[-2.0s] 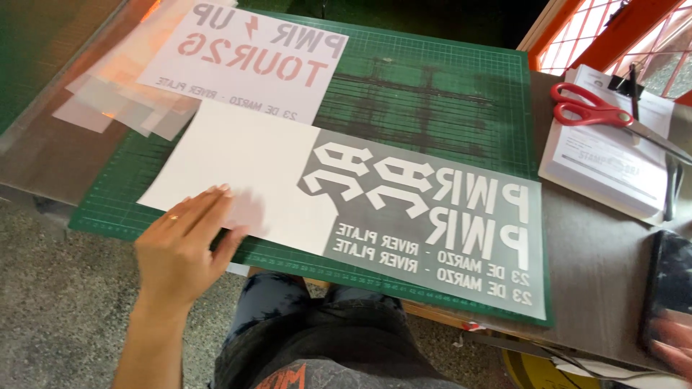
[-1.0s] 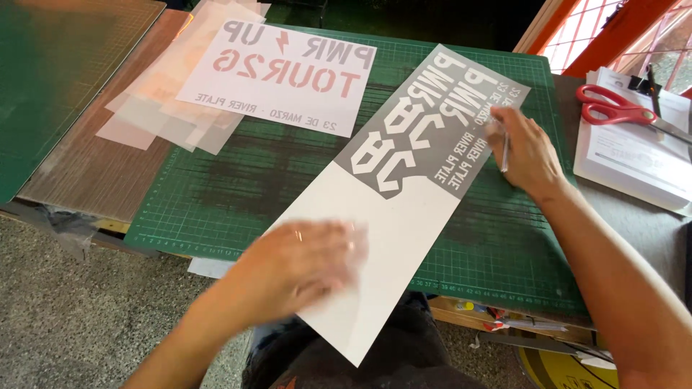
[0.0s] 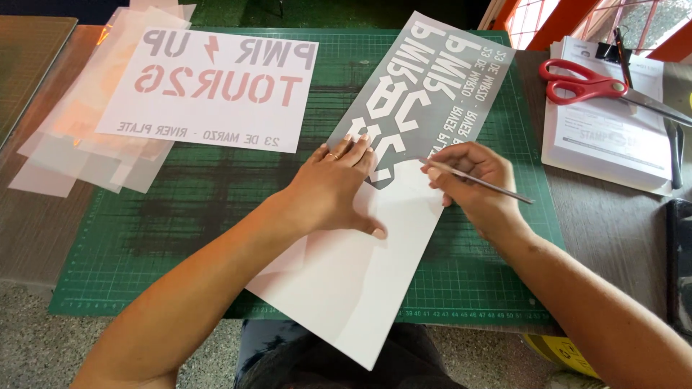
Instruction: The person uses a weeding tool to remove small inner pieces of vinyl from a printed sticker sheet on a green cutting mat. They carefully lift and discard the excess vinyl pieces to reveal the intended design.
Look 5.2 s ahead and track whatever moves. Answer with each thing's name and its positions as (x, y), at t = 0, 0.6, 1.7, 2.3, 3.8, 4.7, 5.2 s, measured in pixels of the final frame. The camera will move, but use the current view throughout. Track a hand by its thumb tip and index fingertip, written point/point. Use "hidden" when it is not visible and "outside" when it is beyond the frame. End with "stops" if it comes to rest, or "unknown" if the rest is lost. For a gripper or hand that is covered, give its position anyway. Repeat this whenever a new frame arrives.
long white and grey lettered vinyl sheet: (387, 180) (381, 171) (369, 177) (371, 176) (367, 173) (363, 178) (364, 179)
metal weeding tool: (474, 179) (567, 145) (490, 178) (493, 175) (497, 173) (495, 173) (489, 178)
left hand: (377, 240)/(371, 154) (399, 227)/(361, 148) (432, 190)/(422, 137) (430, 189)/(431, 147) (432, 145)/(430, 158) (420, 148)/(418, 164) (420, 150)/(417, 165)
right hand: (430, 169)/(434, 155) (547, 115)/(552, 132) (458, 168)/(468, 165) (459, 165)/(469, 164) (465, 161)/(470, 159) (465, 160)/(472, 160) (459, 167)/(463, 166)

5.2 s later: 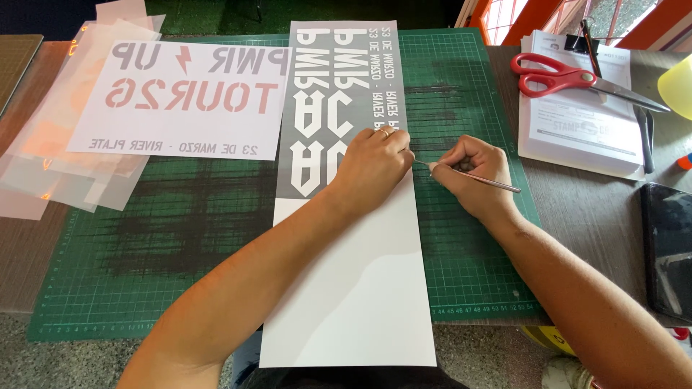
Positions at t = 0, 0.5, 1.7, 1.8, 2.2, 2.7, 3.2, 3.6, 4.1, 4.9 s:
long white and grey lettered vinyl sheet: (346, 184) (345, 183) (348, 187) (348, 188) (349, 187) (361, 190) (367, 188) stops
metal weeding tool: (468, 176) (467, 175) (467, 178) (466, 179) (425, 204) (421, 198) (436, 191) (448, 173) (411, 170) (416, 180)
white excess vinyl scrap: hidden hidden (382, 176) (382, 177) (385, 176) (389, 182) (397, 179) (397, 180) (390, 181) (392, 181)
left hand: (400, 152)/(398, 167) (398, 164)/(390, 178) (381, 198)/(378, 203) (381, 199)/(378, 203) (375, 196)/(375, 196) (370, 214)/(355, 147) (380, 214)/(365, 148) (375, 213)/(368, 148) (381, 217)/(363, 134) (381, 219)/(378, 151)
right hand: (439, 167)/(443, 166) (439, 167)/(443, 166) (436, 169)/(442, 169) (436, 169)/(441, 169) (396, 191)/(390, 176) (384, 203)/(396, 169) (420, 197)/(411, 165) (423, 174)/(426, 152) (390, 166)/(393, 154) (392, 163)/(389, 160)

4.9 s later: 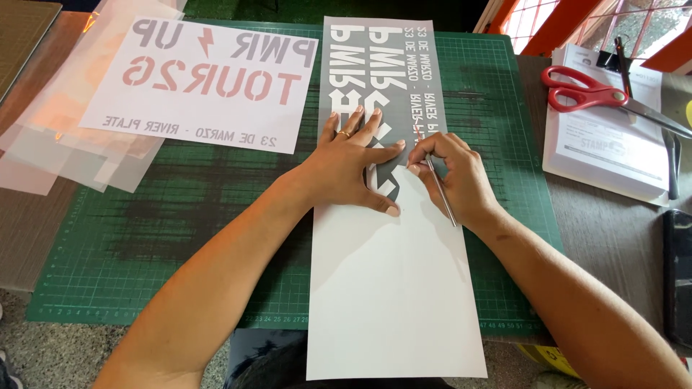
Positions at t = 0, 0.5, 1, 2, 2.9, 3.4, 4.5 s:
metal weeding tool: (438, 184) (454, 201) (470, 207) (482, 206) (491, 182) (436, 216) (434, 226)
white excess vinyl scrap: (411, 183) (413, 186) (417, 186) (422, 189) (427, 186) (416, 193) (409, 200)
left hand: (399, 220)/(400, 151) (398, 223)/(400, 149) (398, 224)/(399, 150) (400, 222)/(399, 149) (391, 232)/(402, 148) (387, 234)/(400, 149) (387, 236)/(400, 149)
right hand: (414, 165)/(413, 161) (420, 186)/(424, 184) (431, 197)/(436, 196) (440, 210)/(448, 204) (452, 181)/(458, 170) (407, 198)/(411, 203) (405, 216)/(410, 219)

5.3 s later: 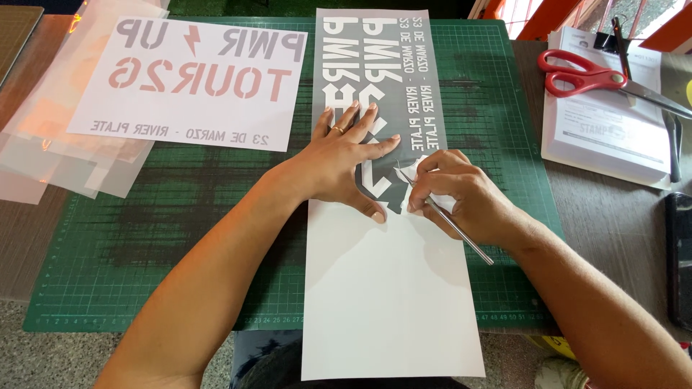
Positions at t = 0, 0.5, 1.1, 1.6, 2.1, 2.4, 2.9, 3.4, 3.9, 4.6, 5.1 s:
metal weeding tool: (446, 216) (460, 206) (476, 189) (487, 176) (497, 171) (498, 171) (457, 180) (462, 174) (477, 167) (463, 186) (483, 204)
white excess vinyl scrap: (415, 192) (417, 189) (423, 185) (429, 184) (435, 182) (436, 184) (434, 186) (435, 189) (435, 185) (434, 187) (440, 196)
right hand: (415, 205)/(416, 211) (433, 202)/(425, 203) (443, 187)/(437, 184) (452, 178)/(448, 170) (463, 173)/(456, 165) (465, 169)/(454, 163) (424, 176)/(429, 166) (427, 170)/(430, 163) (445, 163)/(450, 154) (444, 164)/(438, 165) (464, 188)/(460, 194)

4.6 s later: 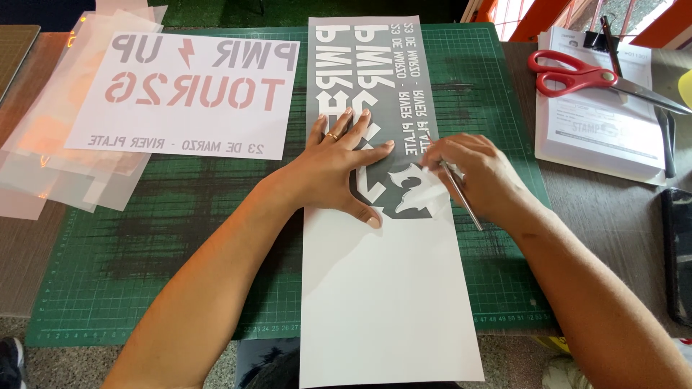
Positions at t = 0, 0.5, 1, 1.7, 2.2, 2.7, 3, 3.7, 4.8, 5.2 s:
metal weeding tool: (458, 189) (479, 206) (467, 185) (480, 208) (486, 211) (487, 215) (490, 218) (493, 220) (506, 207) (495, 193)
white excess vinyl scrap: (429, 191) (436, 200) (432, 200) (440, 206) (444, 210) (448, 215) (449, 221) (454, 224) (452, 221) (445, 211)
right hand: (439, 167)/(432, 169) (459, 191)/(455, 197) (440, 197)/(443, 171) (449, 201)/(449, 199) (447, 205)/(451, 203) (446, 211)/(450, 213) (452, 216)/(460, 218) (451, 219)/(460, 222) (474, 208)/(468, 212) (455, 189)/(457, 190)

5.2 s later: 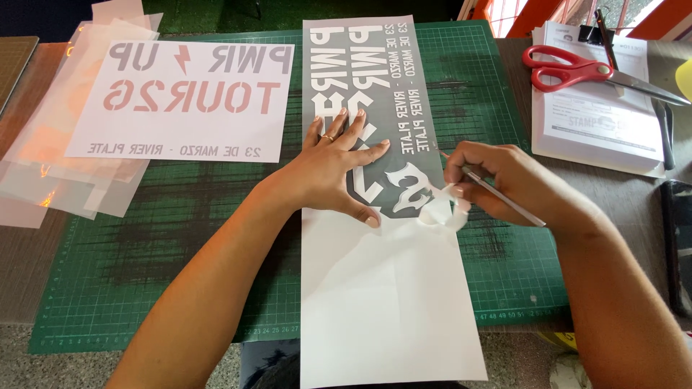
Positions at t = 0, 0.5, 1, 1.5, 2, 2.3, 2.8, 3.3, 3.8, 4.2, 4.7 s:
metal weeding tool: (493, 190) (486, 207) (467, 204) (486, 184) (485, 210) (466, 219) (482, 201) (482, 167) (475, 190) (557, 154) (617, 238)
white excess vinyl scrap: (443, 210) (436, 221) (429, 217) (430, 209) (441, 199) (441, 206) (444, 184) (443, 168) (403, 184) (484, 127) (596, 203)
right hand: (453, 187)/(455, 189) (450, 204)/(449, 208) (427, 203)/(430, 199) (442, 192)/(443, 176) (435, 199)/(428, 184) (432, 210)/(438, 212) (475, 196)/(464, 200) (463, 164)/(464, 159) (435, 166)/(446, 179) (521, 110)/(533, 127) (615, 199)/(617, 201)

